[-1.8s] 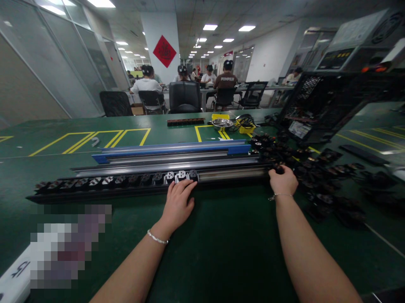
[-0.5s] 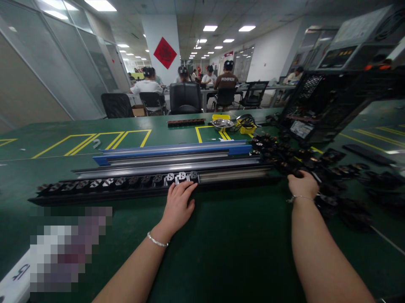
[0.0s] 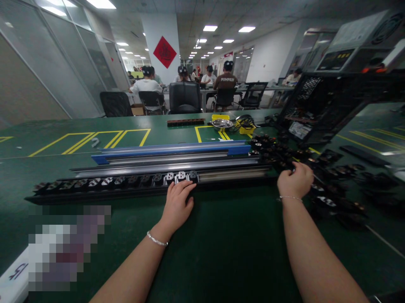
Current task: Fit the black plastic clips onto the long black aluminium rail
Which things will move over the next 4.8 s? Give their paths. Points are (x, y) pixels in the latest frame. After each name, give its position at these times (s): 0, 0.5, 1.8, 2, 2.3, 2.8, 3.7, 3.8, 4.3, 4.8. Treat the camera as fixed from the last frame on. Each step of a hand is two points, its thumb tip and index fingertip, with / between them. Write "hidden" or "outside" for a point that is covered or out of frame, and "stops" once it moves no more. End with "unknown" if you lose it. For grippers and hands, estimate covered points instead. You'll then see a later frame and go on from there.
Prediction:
black plastic socket clip: (192, 176) (195, 175) (199, 176) (199, 176) (200, 176) (200, 175) (203, 175) (203, 174) (205, 175) (207, 175)
left hand: (189, 197)/(196, 185) (188, 196)/(195, 194) stops
right hand: (288, 172)/(291, 162) (195, 176)/(197, 169) (195, 177)/(199, 173) (196, 177)/(199, 173) (197, 177)/(200, 171) (197, 176)/(201, 169) (200, 176)/(203, 170) (200, 176)/(203, 170) (202, 175)/(204, 170) (204, 176)/(207, 169)

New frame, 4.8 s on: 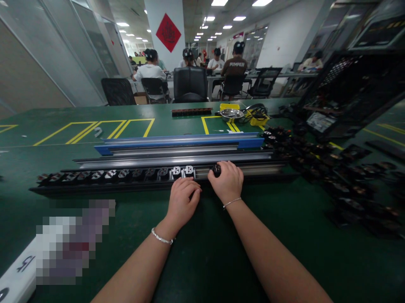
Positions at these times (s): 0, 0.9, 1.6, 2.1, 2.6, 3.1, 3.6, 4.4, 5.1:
black plastic socket clip: (216, 170) (220, 170) (224, 170) (225, 169) (229, 169) (230, 169) (230, 169) (235, 169) (237, 169)
right hand: (213, 171)/(216, 164) (217, 171)/(220, 162) (220, 171)/(222, 164) (222, 171)/(227, 162) (225, 170)/(229, 160) (226, 171)/(229, 161) (227, 171)/(230, 161) (231, 171)/(234, 163) (232, 171)/(235, 163)

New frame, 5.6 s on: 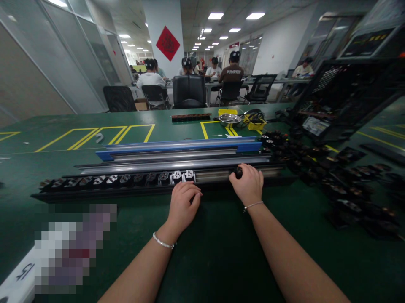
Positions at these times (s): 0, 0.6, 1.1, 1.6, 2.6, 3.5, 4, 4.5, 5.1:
black plastic socket clip: (239, 173) (241, 172) (242, 171) (244, 172) (246, 172) (249, 171) (251, 171) (255, 171) (258, 171)
right hand: (235, 174)/(237, 166) (237, 173)/(238, 166) (238, 173)/(240, 166) (241, 173)/(243, 164) (243, 174)/(244, 166) (245, 173)/(248, 164) (248, 173)/(250, 164) (252, 173)/(253, 164) (253, 172)/(256, 164)

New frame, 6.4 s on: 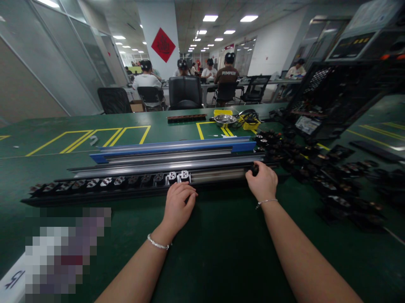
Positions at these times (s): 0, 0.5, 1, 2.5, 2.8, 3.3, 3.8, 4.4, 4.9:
black plastic socket clip: (255, 169) (256, 169) (257, 169) (263, 169) (264, 169) (266, 168) (273, 167) (279, 167) (288, 167)
right hand: (251, 171)/(254, 163) (252, 171)/(255, 163) (252, 171)/(256, 163) (257, 171)/(259, 162) (259, 170)/(261, 162) (261, 170)/(263, 163) (267, 169)/(270, 162) (272, 169)/(274, 162) (280, 168)/(286, 162)

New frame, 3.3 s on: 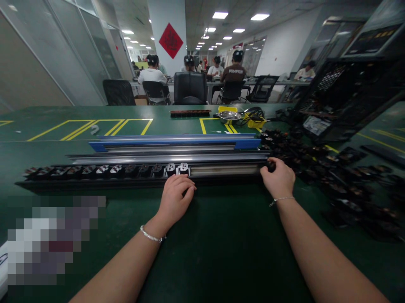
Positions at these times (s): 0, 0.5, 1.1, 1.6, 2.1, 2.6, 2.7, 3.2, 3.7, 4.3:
black plastic socket clip: (271, 166) (279, 165) (285, 166) (295, 166) (301, 166) (308, 170) (305, 171) hidden hidden hidden
black plastic socket clip: (184, 168) (184, 168) (184, 168) (184, 168) (184, 168) (184, 168) (184, 168) (184, 168) (188, 168) (193, 169)
left hand: (192, 187)/(196, 190) (192, 187)/(196, 191) (192, 186)/(196, 190) (192, 186)/(196, 190) (192, 186)/(196, 190) (192, 187)/(196, 188) (190, 186)/(194, 183) (188, 189)/(185, 173) (191, 191)/(190, 175) (193, 193)/(194, 176)
right hand: (265, 168)/(268, 160) (272, 167)/(275, 160) (277, 167)/(280, 160) (286, 167)/(292, 161) (292, 167)/(300, 163) (301, 171)/(307, 165) (301, 175)/(304, 165) (297, 166)/(293, 156) (277, 165)/(271, 160) (262, 165)/(257, 161)

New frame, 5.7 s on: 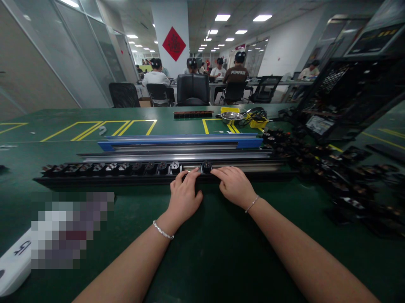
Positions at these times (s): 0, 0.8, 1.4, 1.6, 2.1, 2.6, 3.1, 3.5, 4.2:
black plastic socket clip: (206, 167) (207, 167) (209, 168) (212, 168) (223, 168) (226, 167) (229, 166) (231, 167) (236, 167)
right hand: (222, 181)/(210, 172) (220, 179)/(211, 175) (218, 180)/(213, 173) (220, 180)/(216, 173) (232, 179)/(227, 173) (234, 178)/(230, 173) (237, 177)/(233, 173) (238, 177)/(235, 173) (242, 176)/(241, 173)

